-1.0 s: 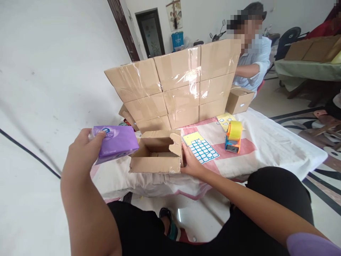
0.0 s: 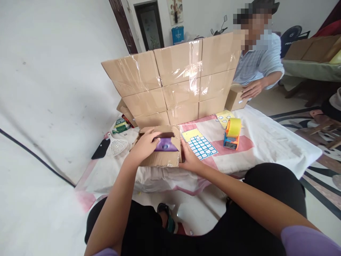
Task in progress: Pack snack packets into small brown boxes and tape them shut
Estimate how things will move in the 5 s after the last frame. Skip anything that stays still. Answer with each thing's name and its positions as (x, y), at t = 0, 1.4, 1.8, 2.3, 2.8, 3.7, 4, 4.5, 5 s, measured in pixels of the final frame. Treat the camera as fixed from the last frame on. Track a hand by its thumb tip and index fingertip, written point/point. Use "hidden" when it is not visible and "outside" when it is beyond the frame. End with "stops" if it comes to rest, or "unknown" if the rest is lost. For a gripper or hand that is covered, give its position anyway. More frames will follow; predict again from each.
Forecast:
purple packet: (166, 145) (156, 143) (160, 147) (165, 144) (164, 145) (163, 148) (172, 146) (164, 150) (164, 150)
small brown box with old tape: (160, 152) (153, 156) (157, 157) (157, 152) (155, 152) (159, 152) (161, 152) (159, 151) (163, 155)
left hand: (159, 138)/(163, 134) (160, 133)/(163, 135) (162, 142)/(162, 143) (171, 149)/(166, 140) (176, 145)/(166, 145) (143, 144)/(144, 139) (173, 150)/(177, 153) (134, 148)/(132, 138) (140, 147)/(145, 146)
right hand: (173, 165)/(180, 137) (171, 168)/(179, 138) (171, 168)/(178, 139) (171, 168)/(178, 138) (171, 168)/(177, 139) (183, 143)/(178, 144) (184, 145)/(177, 143) (182, 140)/(180, 141) (185, 140)/(177, 131)

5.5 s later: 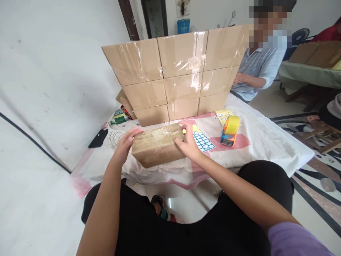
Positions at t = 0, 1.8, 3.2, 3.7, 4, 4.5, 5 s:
tape dispenser with yellow roll: (230, 131) (212, 135) (207, 136) (215, 130) (217, 130) (215, 132) (193, 152)
strip of clear tape: hidden hidden (204, 161) (208, 164) (210, 166) hidden hidden
left hand: (135, 137)/(143, 130) (188, 158)/(191, 154) (206, 168)/(195, 178) (208, 171)/(203, 175) unknown
right hand: (176, 138)/(178, 122) (213, 126)/(213, 127) (219, 120)/(219, 130) (234, 120)/(223, 128) (237, 119)/(225, 125) (233, 118)/(224, 128) (203, 141)/(201, 152)

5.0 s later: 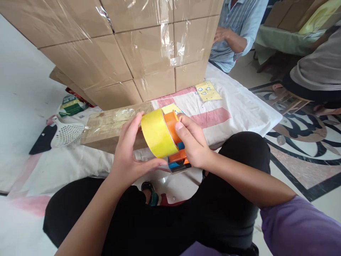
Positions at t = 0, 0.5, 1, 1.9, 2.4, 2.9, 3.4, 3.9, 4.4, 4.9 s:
small brown box with old tape: (112, 128) (112, 128) (112, 128) (112, 128) (112, 128) (112, 128) (112, 128) (112, 128) (124, 130) (127, 128)
tape dispenser with yellow roll: (165, 139) (164, 144) (197, 113) (207, 112) (210, 112) (205, 116) (205, 113) stops
strip of clear tape: hidden hidden (184, 159) (172, 151) (168, 148) (147, 144) (145, 151) (114, 119) (129, 119) (133, 115)
left hand: (167, 164)/(141, 112) (172, 171)/(145, 117) (183, 163)/(180, 165) (180, 163)/(177, 169) (165, 146)/(164, 150) (144, 144)/(144, 146) (144, 153)/(143, 143) (120, 140)/(117, 129) (132, 139)/(132, 124) (133, 139)/(133, 124)
right hand: (176, 121)/(178, 136) (164, 145)/(161, 140) (211, 88)/(198, 99) unknown

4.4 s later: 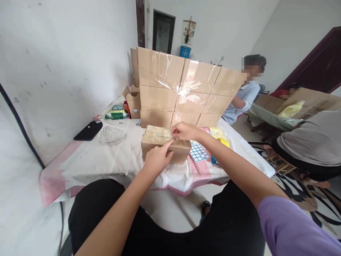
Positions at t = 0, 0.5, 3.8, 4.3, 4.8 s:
small brown box with old tape: (166, 144) (166, 143) (169, 148) (260, 158) (240, 132)
left hand: (171, 153)/(171, 141) (171, 153)/(171, 142) (147, 137)/(143, 133) (161, 135)/(159, 134) (172, 143)/(168, 141)
right hand: (174, 136)/(174, 138) (175, 133)/(179, 124) (183, 173)/(189, 135) (302, 155)/(285, 141) unknown

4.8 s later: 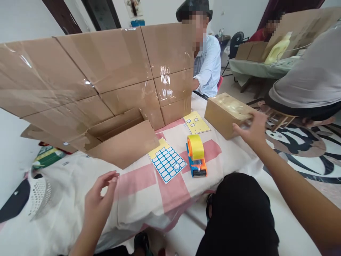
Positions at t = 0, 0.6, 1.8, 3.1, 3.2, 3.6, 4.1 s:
small brown box with old tape: (213, 118) (202, 97) (202, 99) stops
left hand: (117, 178)/(117, 174) (152, 184)/(157, 172) stops

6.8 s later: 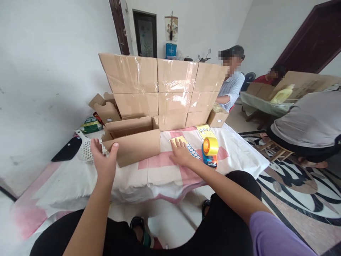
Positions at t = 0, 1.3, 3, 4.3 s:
plain open brown box: (132, 140) (142, 139) (142, 143) (140, 146)
green and clear snack packet: (91, 126) (91, 126) (52, 89) (147, 139)
sheet of blue-bordered labels: (186, 148) (193, 138) stops
left hand: (115, 146)/(92, 140) (117, 141)/(114, 134) (9, 70)/(25, 88) (117, 146)/(117, 140)

